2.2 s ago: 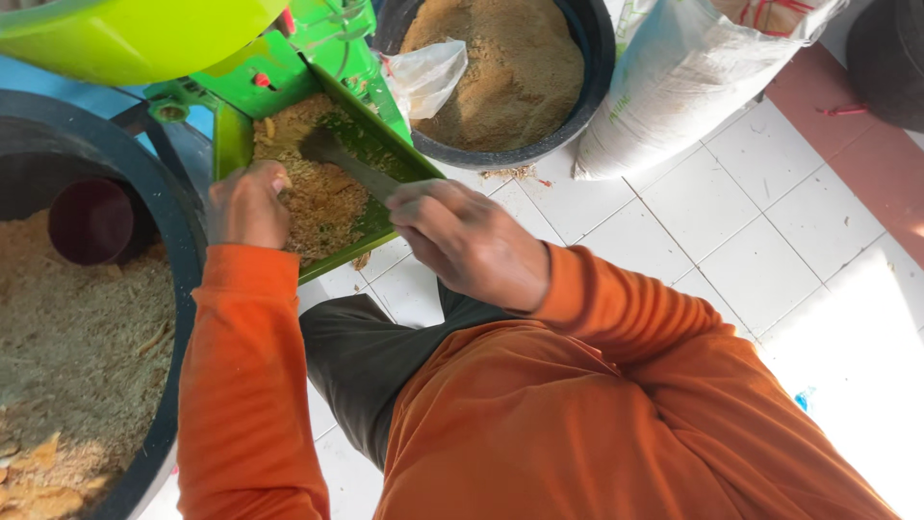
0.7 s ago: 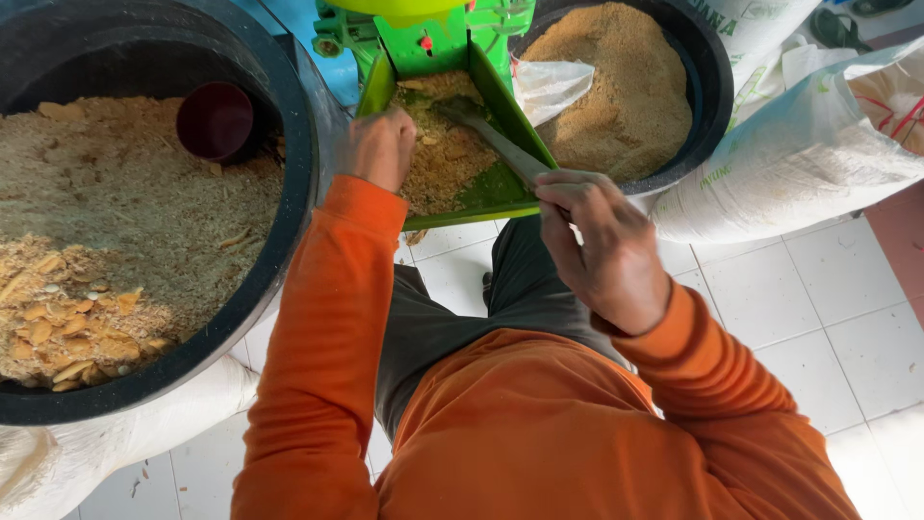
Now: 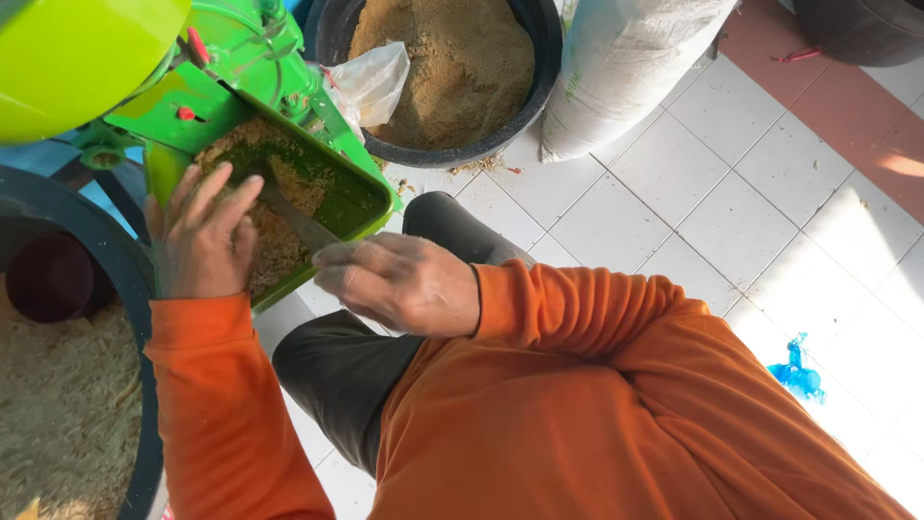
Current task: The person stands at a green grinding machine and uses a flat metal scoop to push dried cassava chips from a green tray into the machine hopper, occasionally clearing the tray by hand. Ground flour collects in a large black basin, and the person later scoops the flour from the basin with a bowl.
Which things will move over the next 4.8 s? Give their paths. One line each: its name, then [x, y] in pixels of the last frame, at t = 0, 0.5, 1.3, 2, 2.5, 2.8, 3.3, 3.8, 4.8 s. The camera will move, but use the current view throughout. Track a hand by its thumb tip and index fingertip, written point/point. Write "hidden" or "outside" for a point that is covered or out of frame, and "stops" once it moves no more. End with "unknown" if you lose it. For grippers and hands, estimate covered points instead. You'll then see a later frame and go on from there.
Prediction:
long flat brown spatula scoop: [309, 230] [273, 221] [228, 224] [256, 197] [268, 189] [233, 200] [253, 191] [221, 250] [252, 199]
left hand: [235, 226]/[250, 189] [223, 255]/[218, 232] [246, 253]/[222, 224] [254, 256]/[222, 221] [258, 254]/[226, 223] [257, 253]/[232, 226] [246, 248]/[232, 241] [247, 252]/[246, 265] [257, 248]/[245, 242]
right hand: [347, 286]/[334, 272] [356, 263]/[351, 251] [290, 264]/[285, 254] [302, 258]/[284, 233] [316, 251]/[296, 227] [299, 246]/[268, 236] [319, 222]/[308, 215] [276, 276]/[266, 270] [324, 229]/[307, 221]

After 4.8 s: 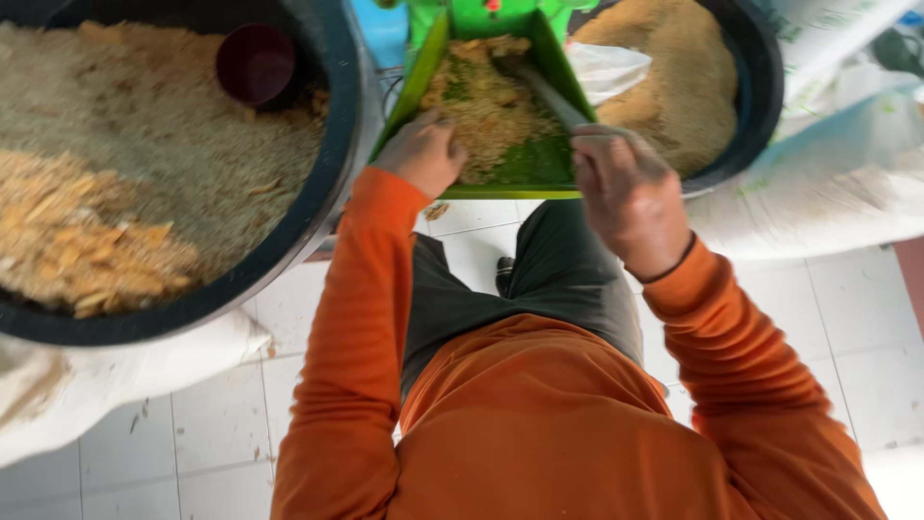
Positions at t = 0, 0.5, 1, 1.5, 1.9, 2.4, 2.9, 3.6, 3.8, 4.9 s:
long flat brown spatula scoop: [560, 108] [564, 125] [555, 108] [549, 101] [530, 91] [597, 102] [601, 110] [545, 88] [535, 133] [563, 110]
left hand: [457, 146]/[446, 136] [454, 145]/[445, 121] [460, 147]/[452, 124] [441, 141]/[440, 124] [420, 166]/[416, 168] [468, 125]/[468, 105] [441, 156]/[446, 155] [440, 147]/[441, 137] [448, 144]/[444, 134] [459, 114]/[464, 105]
right hand: [588, 169]/[590, 154] [566, 179]/[572, 153] [554, 175]/[555, 145] [565, 155]/[559, 133] [542, 142]/[545, 132] [594, 174]/[601, 143] [611, 164]/[621, 153] [552, 128]/[559, 121] [569, 178]/[579, 175] [580, 156]/[590, 154]

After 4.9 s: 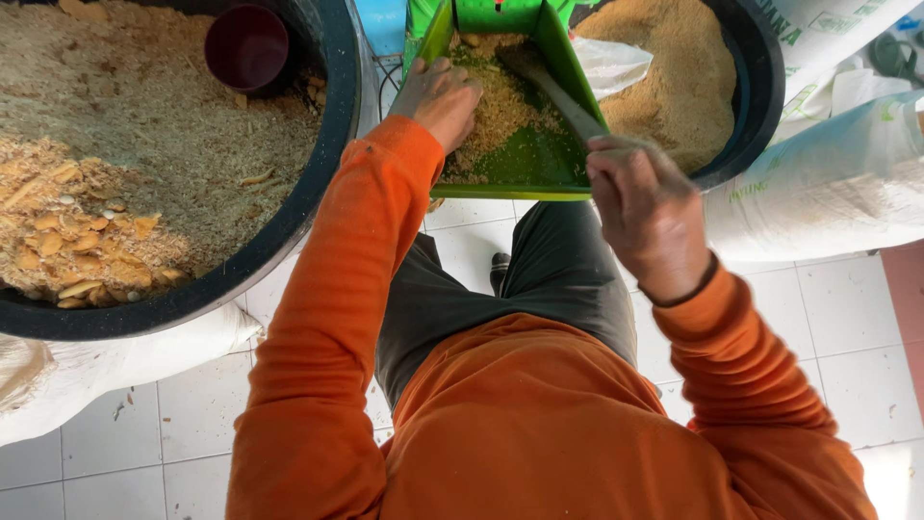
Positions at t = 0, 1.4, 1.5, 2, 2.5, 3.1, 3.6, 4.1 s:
long flat brown spatula scoop: [572, 111] [587, 133] [565, 142] [592, 122] [578, 163] [527, 111] [556, 188] [505, 138]
left hand: [461, 108]/[466, 100] [436, 108]/[440, 104] [438, 113]/[438, 110] [469, 117]/[483, 97] [434, 122]/[452, 97] [436, 145]/[439, 130] [427, 78]/[430, 36] [447, 105]/[454, 75]
right hand: [587, 159]/[598, 158] [630, 198]/[636, 195] [605, 198]/[613, 191] [616, 175]/[620, 171] [635, 216]/[648, 208] [543, 163]/[548, 157] [666, 247]/[668, 228] [544, 177]/[551, 173]

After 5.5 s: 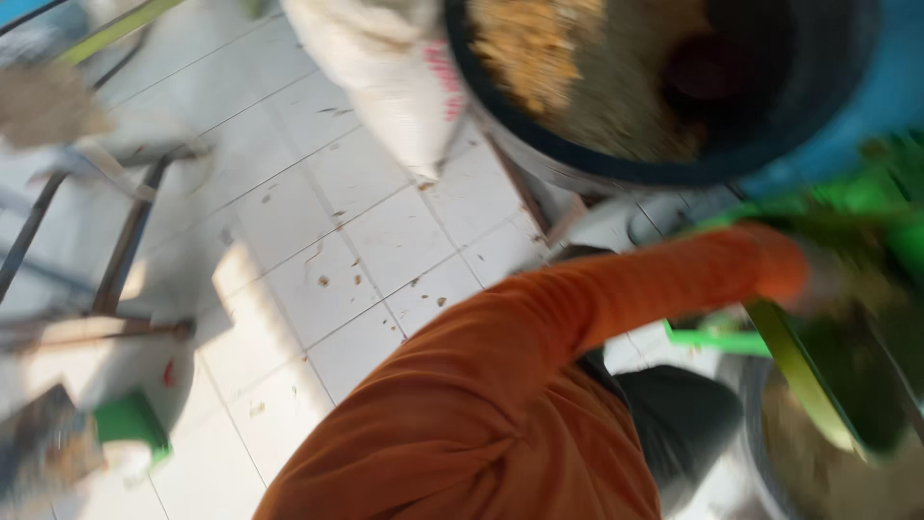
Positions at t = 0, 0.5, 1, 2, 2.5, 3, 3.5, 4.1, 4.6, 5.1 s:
left hand: [831, 321]/[843, 314] [793, 295]/[758, 283] [788, 325]/[789, 308] [753, 273]/[729, 265] [822, 230]/[850, 227] [799, 262]/[826, 261] [801, 296]/[782, 290] [839, 269]/[846, 271] [805, 285]/[814, 280] [815, 265]/[847, 264]

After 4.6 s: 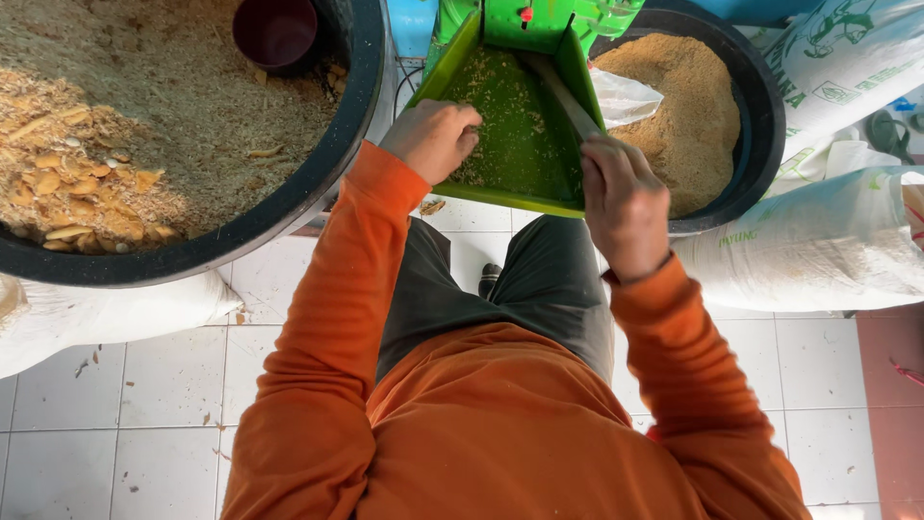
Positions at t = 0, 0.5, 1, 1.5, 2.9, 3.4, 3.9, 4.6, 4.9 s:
long flat brown spatula scoop: [573, 110] [589, 123] [522, 141] [547, 120] [590, 181] [558, 151] [564, 126] [575, 132] [577, 145]
left hand: [474, 136]/[475, 126] [463, 119]/[475, 97] [450, 96]/[463, 61] [452, 112]/[468, 67] [528, 171]/[546, 134] [506, 153]/[522, 114] [465, 143]/[468, 112] [473, 155]/[470, 157] [474, 152]/[475, 135]
right hand: [595, 165]/[597, 156] [619, 159]/[622, 151] [562, 166]/[561, 152] [557, 164]/[563, 155] [612, 229]/[639, 220] [560, 207]/[590, 191] [553, 166]/[570, 151] [593, 183]/[602, 172] [605, 186]/[625, 175]

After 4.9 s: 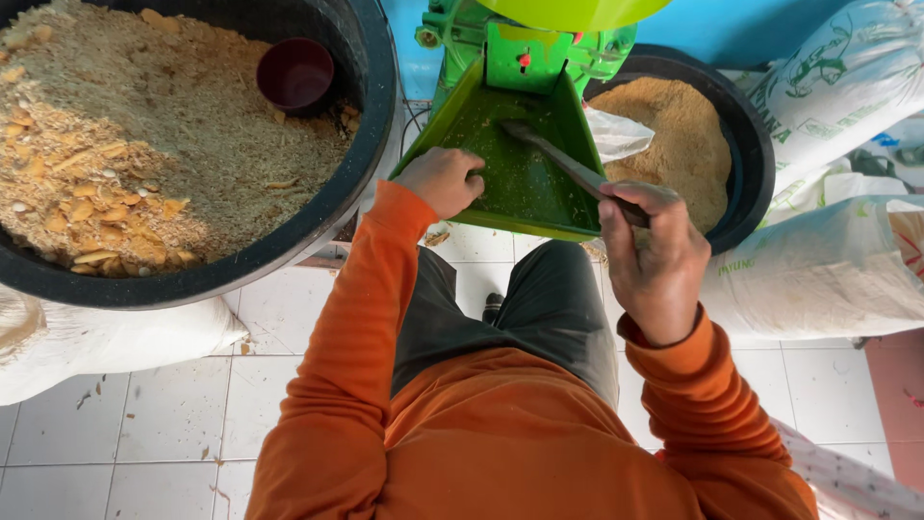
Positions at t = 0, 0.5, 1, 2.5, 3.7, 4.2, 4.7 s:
long flat brown spatula scoop: [575, 170] [520, 187] [531, 189] [571, 180] [655, 185] [695, 170] [703, 180]
left hand: [479, 181]/[480, 166] [503, 192]/[521, 170] [517, 180]/[528, 160] [411, 153]/[407, 144] [488, 199]/[490, 200] [538, 199]/[562, 174] [542, 165]/[555, 136]
right hand: [602, 208]/[620, 197] [526, 286]/[525, 235] [640, 381]/[651, 257] [664, 233]/[667, 233] [765, 233]/[759, 246] [823, 242]/[822, 249] [831, 260]/[831, 268]

